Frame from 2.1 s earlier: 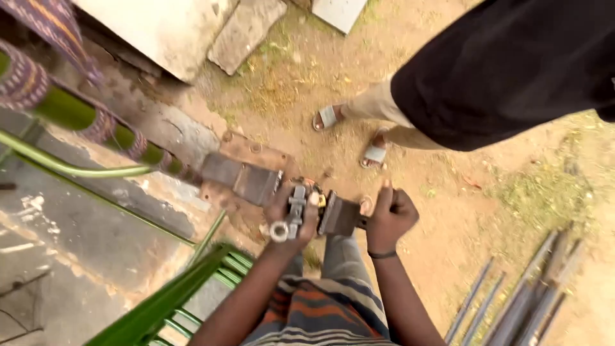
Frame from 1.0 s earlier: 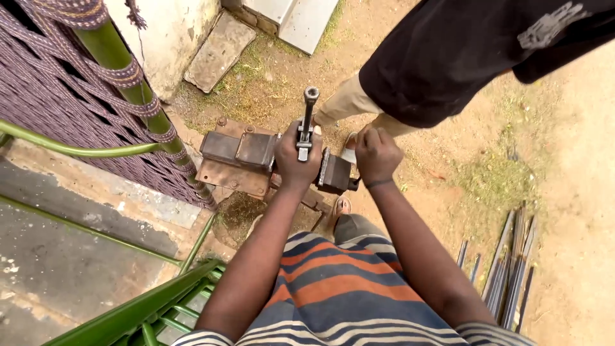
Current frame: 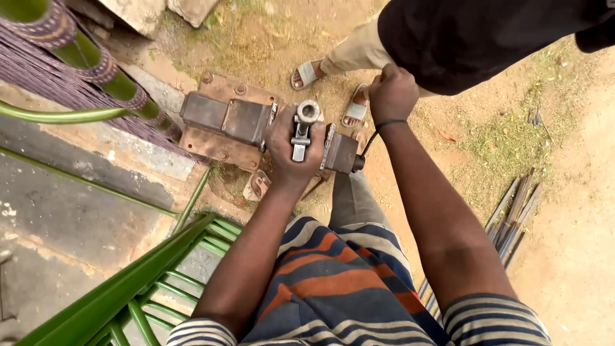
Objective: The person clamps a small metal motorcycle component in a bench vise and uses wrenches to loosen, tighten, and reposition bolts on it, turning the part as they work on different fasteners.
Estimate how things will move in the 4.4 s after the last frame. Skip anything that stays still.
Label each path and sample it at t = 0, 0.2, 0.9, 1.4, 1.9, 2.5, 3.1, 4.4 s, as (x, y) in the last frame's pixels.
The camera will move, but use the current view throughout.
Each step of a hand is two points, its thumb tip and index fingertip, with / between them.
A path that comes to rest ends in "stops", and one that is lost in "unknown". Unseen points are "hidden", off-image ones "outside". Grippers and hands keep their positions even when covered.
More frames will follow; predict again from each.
metal motorcycle part with long-bolt puller: (302, 137) (293, 117) (311, 133) (347, 147) (359, 147) (338, 152) (434, 209) (434, 209)
long silver ring wrench: hidden hidden hidden hidden hidden (441, 334) (462, 164) (488, 108)
dark steel vise handle: (372, 139) (372, 134) (373, 126) (368, 138) (377, 145) stops
left hand: (315, 120)/(311, 115) (317, 117)/(305, 120) (320, 114)/(305, 100) (319, 111)/(313, 119) (322, 108)/(308, 111) (318, 115)/(293, 103) (322, 174)/(357, 178) (381, 168)/(385, 132)
right hand: (383, 75)/(384, 79) (382, 75)/(381, 75) (369, 68)/(374, 69) (364, 95)/(371, 106) (390, 106)/(384, 97) outside (614, 85)/(563, 112) outside

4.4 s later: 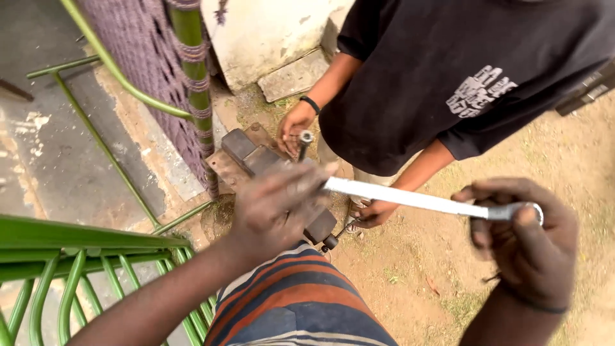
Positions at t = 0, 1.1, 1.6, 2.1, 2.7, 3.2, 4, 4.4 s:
metal motorcycle part with long-bolt puller: (302, 154) (286, 143) (290, 144) hidden hidden hidden hidden hidden
long silver ring wrench: (413, 200) (348, 35) (345, 37) (347, 38) (347, 42) (343, 46) (349, 45) (356, 49)
left hand: (322, 198)/(327, 163) (330, 138)/(302, 100) (320, 134)/(312, 108) (302, 119)/(325, 111) (333, 84)/(329, 100) (324, 71)/(321, 104) (329, 70)/(322, 107) (329, 71)/(324, 107)
right hand: (578, 213)/(500, 180) outside outside outside outside outside outside outside

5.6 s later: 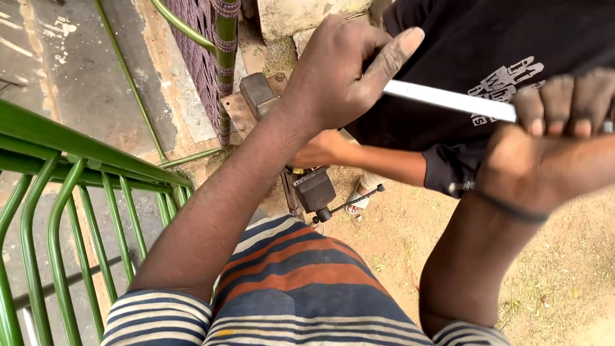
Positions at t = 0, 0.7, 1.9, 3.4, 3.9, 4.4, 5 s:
metal motorcycle part with long-bolt puller: hidden hidden (302, 164) hidden (323, 99) (319, 118) (313, 143)
long silver ring wrench: (461, 104) (458, 97) (378, 181) hidden hidden (381, 3) (466, 88)
left hand: (413, 39)/(360, 85) (359, 20)/(357, 74) (369, 27)/(353, 85) (347, 29)/(350, 76) (328, 37)/(349, 80) (356, 60)/(345, 105) (361, 66)/(357, 114)
right hand: outside/(586, 140) outside/(608, 121) outside/(433, 341) outside unknown

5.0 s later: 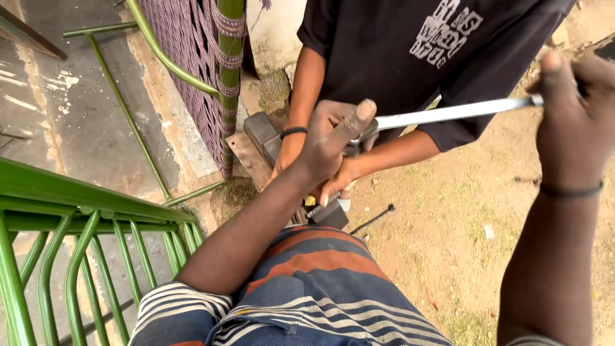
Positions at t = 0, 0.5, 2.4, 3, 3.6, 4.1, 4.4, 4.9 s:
metal motorcycle part with long-bolt puller: (332, 178) (329, 173) (286, 159) (318, 189) (325, 192) (298, 180) (286, 174) (285, 165)
long silver ring wrench: (456, 111) (427, 214) (326, 40) (445, 126) (429, 244) (308, 204) (290, 141) (268, 58)
left hand: (366, 111)/(366, 147) (347, 111)/(363, 132) (346, 109)/(354, 135) (349, 135)/(366, 157) (352, 133)/(364, 151) (334, 119)/(347, 144) (337, 131)/(339, 137) (344, 118)/(354, 125)
right hand: (543, 67)/(535, 96) (530, 279)/(516, 265) outside (509, 84)/(526, 97) outside/(491, 297) outside (23, 239)/(39, 165) outside

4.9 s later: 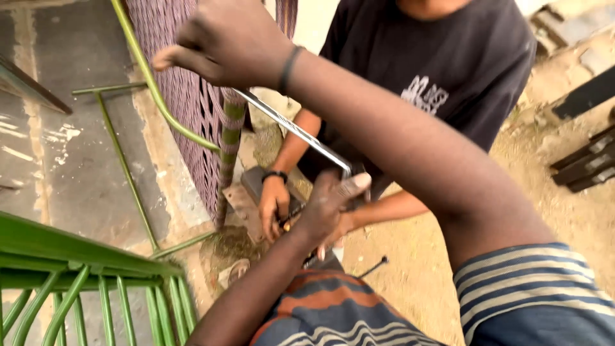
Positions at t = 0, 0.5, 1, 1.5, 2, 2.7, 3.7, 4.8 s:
metal motorcycle part with long-bolt puller: (298, 217) (306, 209) (315, 214) (324, 220) (332, 224) (332, 224) (347, 232) (362, 233)
long silver ring wrench: (286, 125) (355, 118) (436, 196) (469, 252) (460, 241) (468, 238) (489, 252) (489, 261)
left hand: (354, 177)/(363, 182) (371, 196)/(367, 209) (367, 208)/(373, 224) (371, 190)/(382, 202) (338, 265)/(336, 245) (310, 229)/(313, 222) (364, 194)/(361, 210) (389, 200)/(392, 215)
right hand: (161, 69)/(208, 64) (321, 34)/(349, 51) (502, 148)/(504, 172) (558, 279)/(545, 288) (565, 265)/(545, 286) (553, 262)/(538, 276) (611, 285)/(553, 288) outside/(563, 295)

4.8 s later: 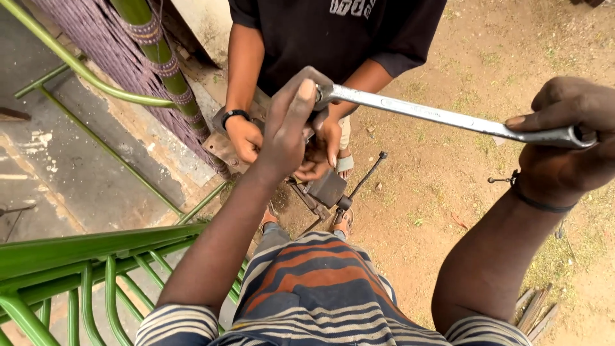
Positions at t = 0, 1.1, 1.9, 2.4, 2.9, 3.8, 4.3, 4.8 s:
metal motorcycle part with long-bolt puller: (306, 139) (326, 137) (321, 136) (270, 134) (260, 129) (286, 148) (303, 144) (287, 136)
long silver ring wrench: (442, 116) (440, 91) (438, 71) (377, 31) (281, 12) (207, 140) (410, 145) outside
left hand: (302, 91)/(325, 107) (289, 76)/(305, 77) (313, 95)/(330, 98) (274, 90)/(318, 112) (331, 112)/(313, 109) (336, 80)/(319, 89) (332, 77)/(316, 87) (331, 77)/(323, 77)
right hand: outside/(530, 122) (517, 104)/(523, 106) outside/(559, 26) outside outside outside/(18, 278) (534, 272)/(486, 265) outside

